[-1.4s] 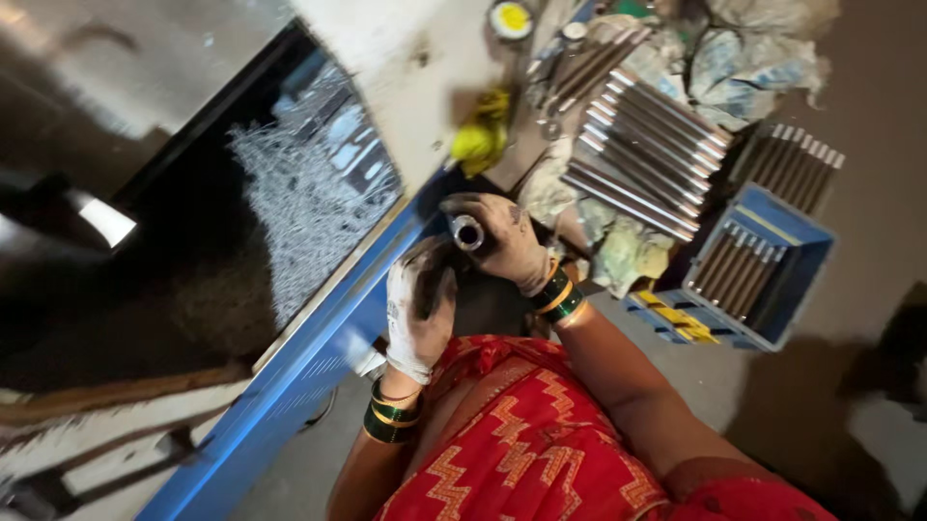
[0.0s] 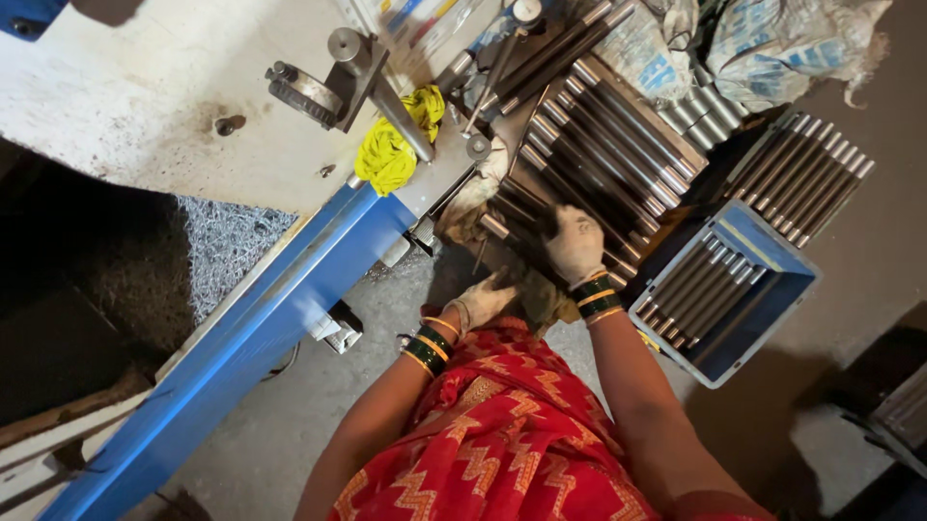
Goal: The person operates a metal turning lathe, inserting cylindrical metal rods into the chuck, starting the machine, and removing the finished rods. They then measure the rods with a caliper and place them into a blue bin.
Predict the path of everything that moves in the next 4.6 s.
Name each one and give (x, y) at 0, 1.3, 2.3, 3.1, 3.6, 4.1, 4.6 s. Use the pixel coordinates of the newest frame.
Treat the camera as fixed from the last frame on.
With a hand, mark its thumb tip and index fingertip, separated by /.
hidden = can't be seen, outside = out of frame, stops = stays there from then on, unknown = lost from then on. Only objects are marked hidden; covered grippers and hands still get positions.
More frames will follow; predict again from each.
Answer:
dark steel rod: (568, 220) (471, 251) outside outside outside outside outside
left hand: (514, 293)/(534, 281) (463, 325)/(475, 306) (5, 413)/outside outside outside outside outside
right hand: (541, 227)/(551, 216) (484, 256)/(497, 218) (91, 276)/(74, 267) outside outside outside outside

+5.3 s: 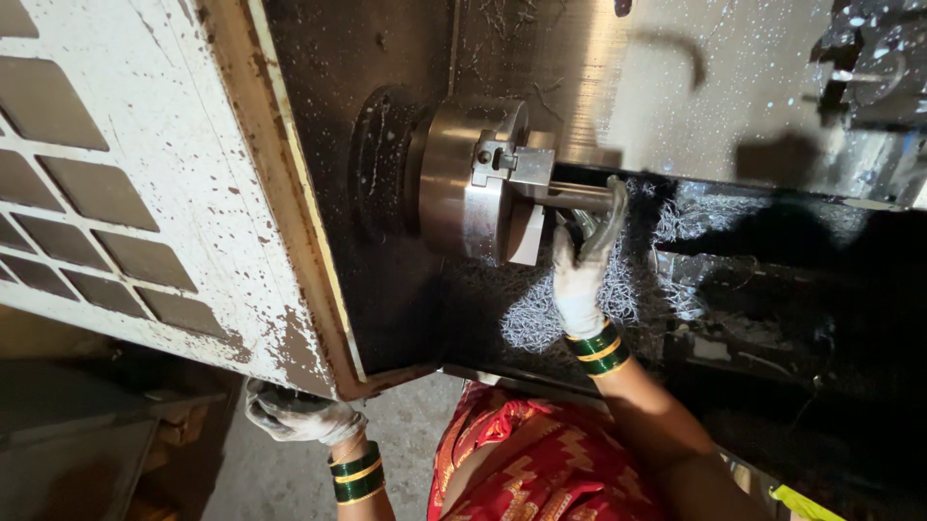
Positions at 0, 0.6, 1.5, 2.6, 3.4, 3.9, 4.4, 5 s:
white sliding lathe door with window grid: (145, 232) (145, 232) (145, 232) (221, 248) (363, 225) (501, 210) (537, 199) (569, 370)
left hand: (270, 398)/(263, 378) (322, 360)/(264, 399) (344, 372)/(265, 407) (301, 373)/(292, 358) (502, 418)/(501, 397) (661, 440)/(656, 441) (688, 432)/(702, 410) (689, 418)/(673, 407)
right hand: (562, 224)/(620, 184) (587, 181)/(582, 180) (580, 179)/(582, 178) (695, 477)/(688, 457) outside unknown

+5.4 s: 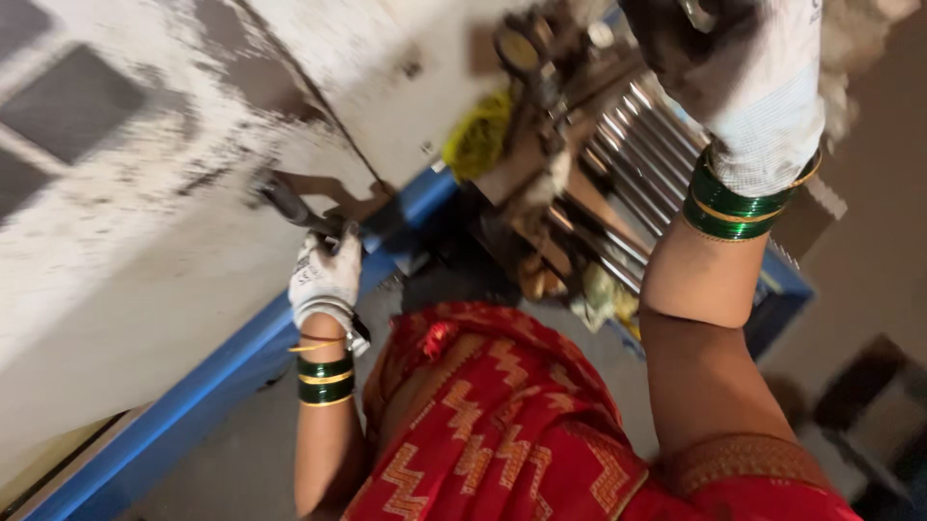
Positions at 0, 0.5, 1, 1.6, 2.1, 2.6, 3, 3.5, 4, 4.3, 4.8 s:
hollow steel rod with machined ends: (607, 264) (607, 264) (600, 264) (665, 243) (643, 238) (644, 230) (657, 225) (532, 176) (515, 161) (523, 149) (538, 145)
left hand: (349, 235)/(329, 234) (452, 262)/(474, 245) (526, 262)/(532, 256) (516, 259)/(533, 243) (490, 266)/(513, 254) (481, 261)/(505, 250) (476, 248)/(505, 224) (469, 188)/(475, 172) (498, 197)/(505, 150) (519, 172)/(507, 150) (523, 170)/(509, 148)
right hand: (642, 33)/outside (595, 242)/(614, 232) (580, 262)/(586, 237) (644, 251)/(673, 245) (616, 232)/(635, 220) (622, 227)/(637, 213) (645, 210)/(657, 204) (525, 183)/(526, 163) (517, 185)/(513, 152) (505, 181)/(506, 151) (487, 177)/(491, 151)

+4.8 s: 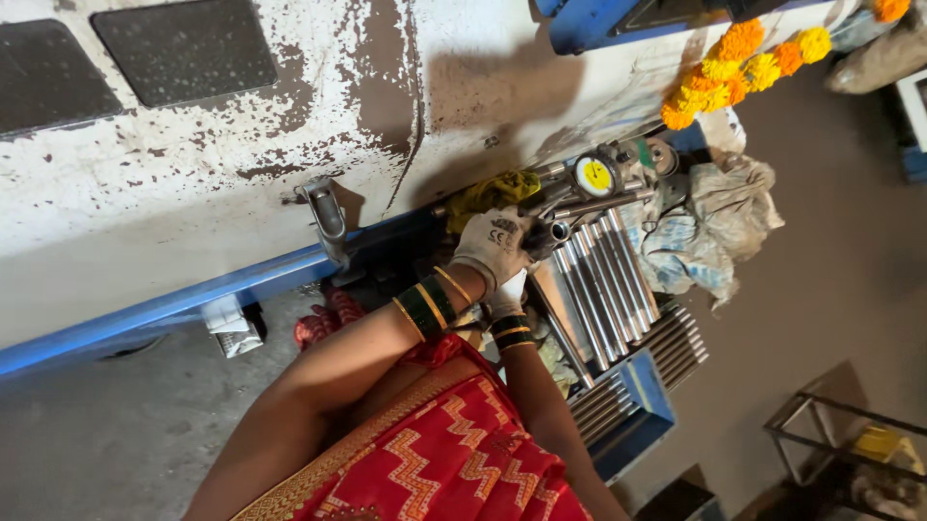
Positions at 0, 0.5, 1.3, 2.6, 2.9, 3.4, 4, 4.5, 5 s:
hollow steel rod with machined ends: (545, 239) (545, 237) (547, 210) (516, 219) (517, 218) (503, 224) (482, 227) (545, 229) (540, 225)
dial bore gauge with white face: hidden hidden hidden (580, 187) (580, 187) (583, 186) (590, 184) (735, 181) (728, 169)
left hand: (528, 256)/(521, 232) (526, 251)/(521, 230) (527, 225)/(522, 211) (517, 232)/(507, 212) (518, 231)/(517, 206) (488, 258)/(482, 206) (442, 261)/(438, 226) (504, 231)/(523, 205) (513, 202)/(547, 192)
right hand: (483, 243)/(493, 221) (473, 242)/(489, 227) (484, 214)/(486, 200) (478, 241)/(494, 233) (523, 236)/(532, 223) (594, 178)/(583, 171) (594, 167)/(588, 162) (720, 194)/(726, 168) (671, 186)/(708, 166)

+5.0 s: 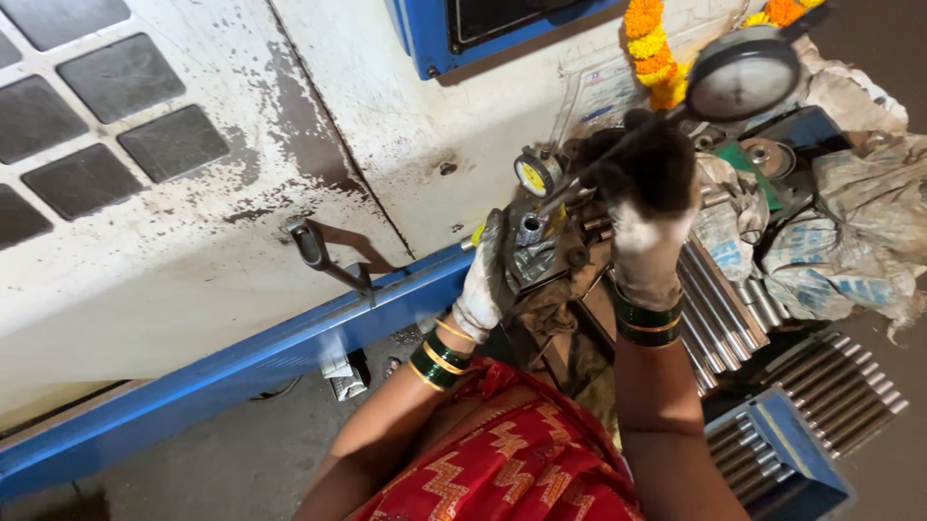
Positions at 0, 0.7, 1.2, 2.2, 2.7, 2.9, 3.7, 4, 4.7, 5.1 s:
hollow steel rod with machined ends: (530, 237) (532, 248) (534, 253) (529, 248) (526, 243) (527, 242) (527, 273) (520, 279) (508, 270) (514, 275)
dial bore gauge with white face: (659, 130) (605, 154) (603, 176) (578, 182) (579, 187) (575, 190) (734, 164) (648, 193) (611, 205) (610, 207)
left hand: (494, 218)/(534, 204) (535, 280)/(519, 233) (497, 247)/(519, 231) (504, 242)/(523, 226) (498, 234)/(523, 221) (495, 233)/(523, 223) (536, 295)/(521, 251) (529, 294)/(523, 255) (514, 281)/(509, 242) (521, 280)/(522, 247)
right hand: (603, 164)/(628, 132) (562, 204)/(588, 150) (562, 212)/(582, 172) (557, 207)/(575, 175) (550, 210)/(570, 178) (554, 213)/(571, 180) (723, 167)/(726, 158) (651, 186)/(644, 179) (601, 207)/(598, 200) (622, 209)/(623, 205)

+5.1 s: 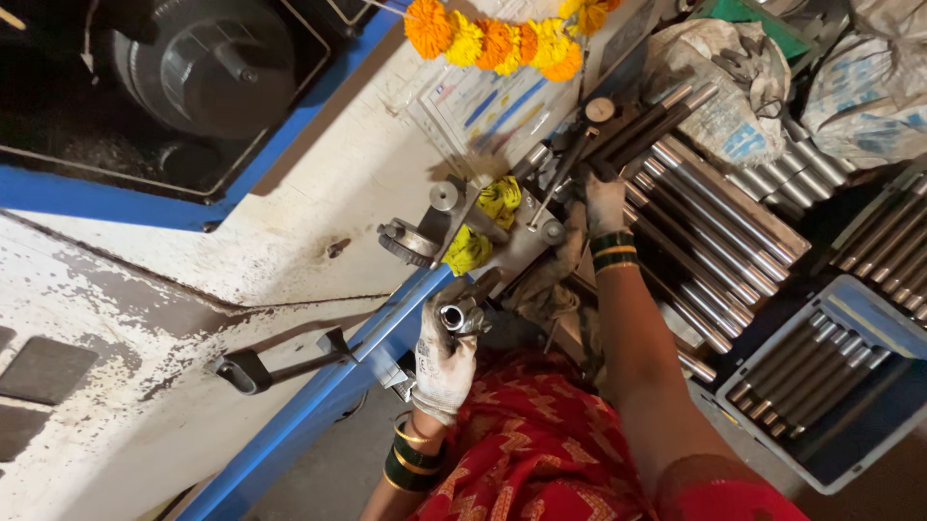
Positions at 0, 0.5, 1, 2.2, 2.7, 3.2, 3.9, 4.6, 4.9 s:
hollow steel rod with machined ends: (458, 318) (468, 339) (487, 432) (846, 455) (813, 383) (782, 347) (796, 340) (776, 356) (776, 356)
left hand: (467, 320)/(456, 286) (478, 341)/(468, 308) (447, 518)/(456, 455) (856, 513)/(884, 449) (746, 460)/(736, 423) (736, 433)/(727, 409) (726, 433)/(714, 411) (644, 342)/(660, 325) (615, 336)/(632, 320)
right hand: (585, 159)/(586, 152) (548, 342)/(553, 311) (518, 425)/(538, 393) (752, 493)/(751, 501) (780, 413)/(780, 425) (752, 368)/(755, 376) (770, 356)/(769, 357) (679, 320)/(709, 291) (696, 315)/(702, 288)

